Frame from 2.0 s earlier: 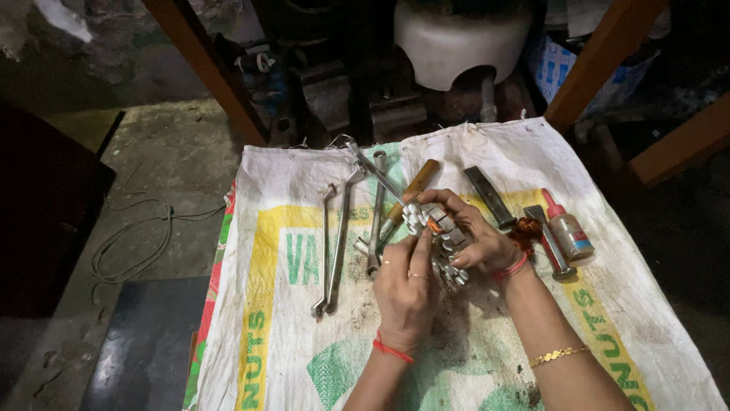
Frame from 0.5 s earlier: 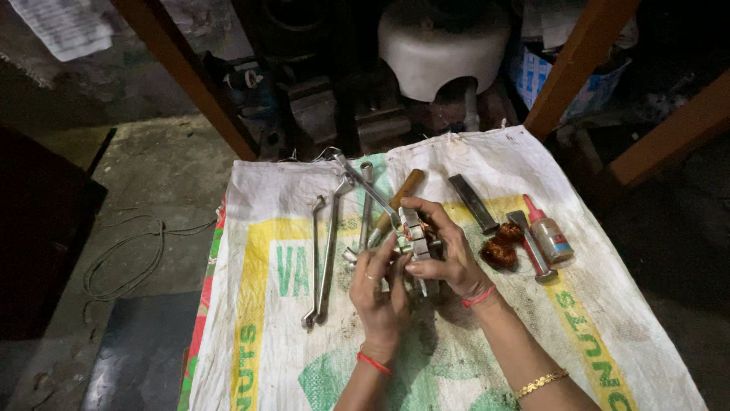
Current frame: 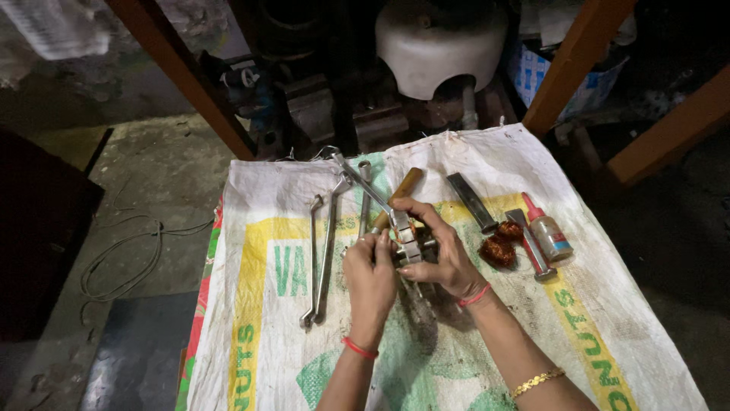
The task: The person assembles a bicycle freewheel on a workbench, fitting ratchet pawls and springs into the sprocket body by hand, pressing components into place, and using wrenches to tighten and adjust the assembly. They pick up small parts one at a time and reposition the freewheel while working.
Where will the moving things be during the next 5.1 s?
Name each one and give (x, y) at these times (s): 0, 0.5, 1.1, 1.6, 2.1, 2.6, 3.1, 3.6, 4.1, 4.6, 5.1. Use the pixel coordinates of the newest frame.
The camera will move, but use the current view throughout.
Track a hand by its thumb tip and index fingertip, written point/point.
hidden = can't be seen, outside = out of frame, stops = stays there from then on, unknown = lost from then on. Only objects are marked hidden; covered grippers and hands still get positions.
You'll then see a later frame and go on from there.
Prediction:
slotted metal wheel with axle: (411, 247) (415, 247) (395, 265) (414, 265) (411, 252) stops
larger copper wire coil: (497, 251) (497, 251) (497, 251) (497, 251) (480, 246) (447, 226) (469, 265) (497, 248) (483, 250) stops
left hand: (384, 232)/(388, 249) (386, 255)/(379, 235) (376, 280)/(376, 248) (396, 281)/(391, 256) (391, 267)/(386, 250) (376, 264)/(367, 241) (434, 280)/(433, 250) (318, 249)/(326, 236) (331, 201)/(367, 186) (313, 213)/(323, 189) (374, 228)/(376, 226)
right hand: (410, 272)/(395, 204) (407, 245)/(401, 197) (363, 260)/(382, 213) (410, 250)/(429, 214) (475, 259)/(490, 235) (474, 232)/(449, 212) (445, 279)/(437, 267) (480, 247)/(487, 240) (402, 254)/(385, 240) (429, 222)/(430, 225) (408, 215)/(412, 218)

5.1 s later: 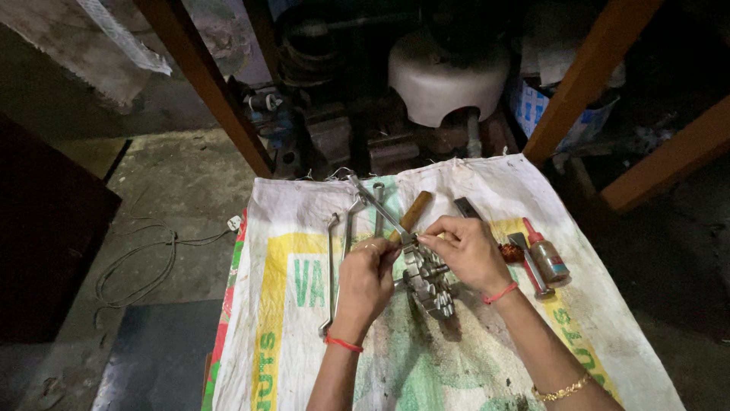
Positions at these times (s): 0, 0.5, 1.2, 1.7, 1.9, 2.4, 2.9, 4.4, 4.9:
left hand: (393, 250)/(394, 248) (396, 247)/(393, 247) (394, 249)/(395, 252) (399, 253)/(402, 255) (399, 269)/(404, 271) (400, 284)/(404, 281) (399, 285)/(402, 278) (402, 286)/(409, 286) (397, 267)/(395, 268)
right hand: (422, 239)/(425, 241) (424, 243)/(427, 244) (417, 243)/(420, 242) (420, 248)/(426, 253) (425, 270)/(426, 268) (428, 285)/(430, 280) (431, 285)/(437, 286) (429, 280)/(429, 280) (445, 290)/(442, 282)

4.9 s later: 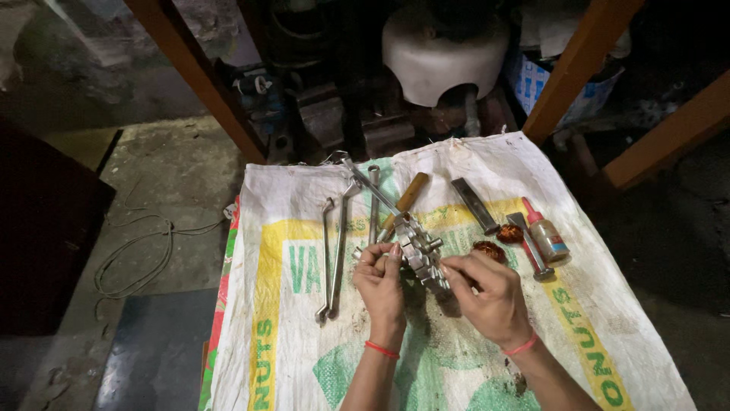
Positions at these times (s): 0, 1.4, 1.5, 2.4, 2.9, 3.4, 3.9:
left hand: (396, 248)/(393, 249) (429, 271)/(427, 264) (423, 266)/(423, 261) (395, 247)/(399, 251) stops
right hand: (446, 269)/(442, 262) (431, 258)/(437, 260) (432, 246)/(438, 245) (413, 226)/(418, 229) (404, 216)/(410, 221) (394, 226)/(408, 224) (408, 227)/(418, 233)

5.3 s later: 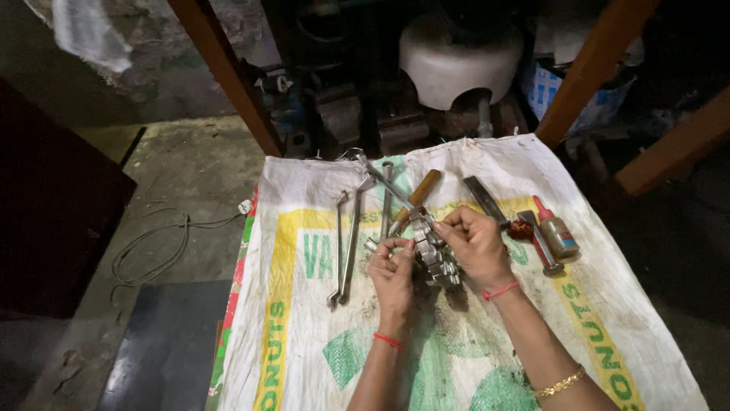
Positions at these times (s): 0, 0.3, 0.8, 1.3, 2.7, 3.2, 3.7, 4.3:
slotted metal wheel with axle: (432, 248) (441, 260) (434, 241) (434, 241) (434, 241) (434, 241) (436, 244) (431, 237)
left hand: (411, 238)/(410, 243) (412, 235)/(411, 241) (412, 252)/(415, 251) (420, 264)/(426, 249) (444, 264)/(427, 244) (419, 251)/(421, 254) (411, 249)/(415, 252) (396, 229)/(400, 236)
right hand: (436, 224)/(442, 233) (451, 242)/(456, 252) (449, 291)/(448, 285) (431, 266)/(432, 265) (438, 254)/(435, 239) (434, 248)/(444, 232) (438, 248)/(444, 236) (434, 228)/(435, 225)

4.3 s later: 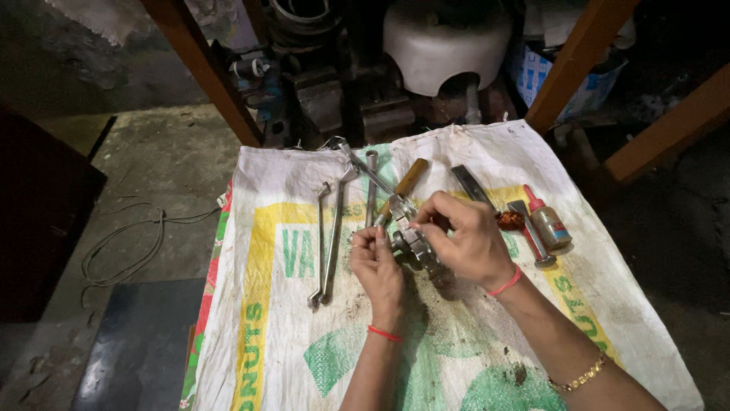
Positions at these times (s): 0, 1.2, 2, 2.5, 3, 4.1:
slotted metal wheel with axle: (414, 236) (418, 240) (419, 242) (424, 247) (423, 236) (418, 234)
larger copper wire coil: (477, 266) (477, 266) hidden hidden hidden (455, 246)
left hand: (380, 224)/(384, 230) (392, 222)/(392, 231) (380, 240)/(384, 249) (407, 260)/(408, 264) (409, 263)/(399, 257) (453, 270)/(457, 248)
right hand: (420, 223)/(422, 218) (454, 228)/(453, 228) (446, 232)/(446, 228) (446, 230)/(445, 229) (446, 225)/(447, 222) (482, 277)/(486, 276)

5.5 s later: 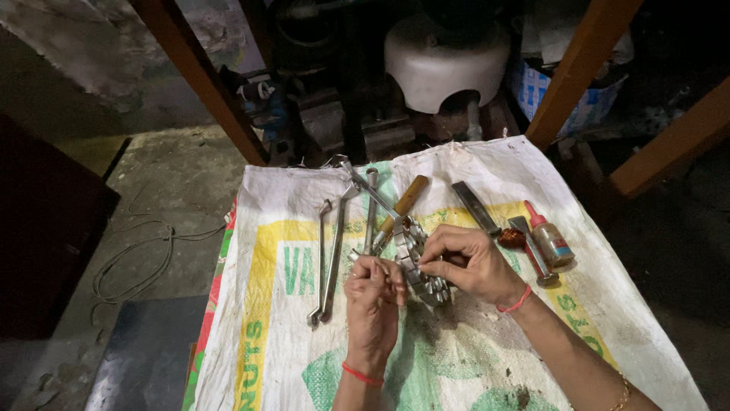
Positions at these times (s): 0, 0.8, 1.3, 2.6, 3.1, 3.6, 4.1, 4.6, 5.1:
slotted metal wheel with axle: (420, 265) (420, 265) (420, 265) (420, 265) (420, 265) (420, 265) (411, 252) stops
left hand: (375, 264)/(382, 271) (380, 252)/(385, 257) (386, 251)/(385, 255) (431, 291)/(439, 296) (380, 265)/(388, 268) (376, 253)/(382, 258) (378, 237)/(383, 241) (382, 231)/(387, 238) (384, 237)/(383, 237)
right hand: (425, 270)/(423, 266) (415, 231)/(414, 233) (449, 243)/(447, 246) (437, 277)/(421, 270) (425, 272)/(423, 268) (429, 261)/(428, 261) (446, 225)/(445, 224) (447, 220)/(447, 221) (466, 219)/(466, 221)

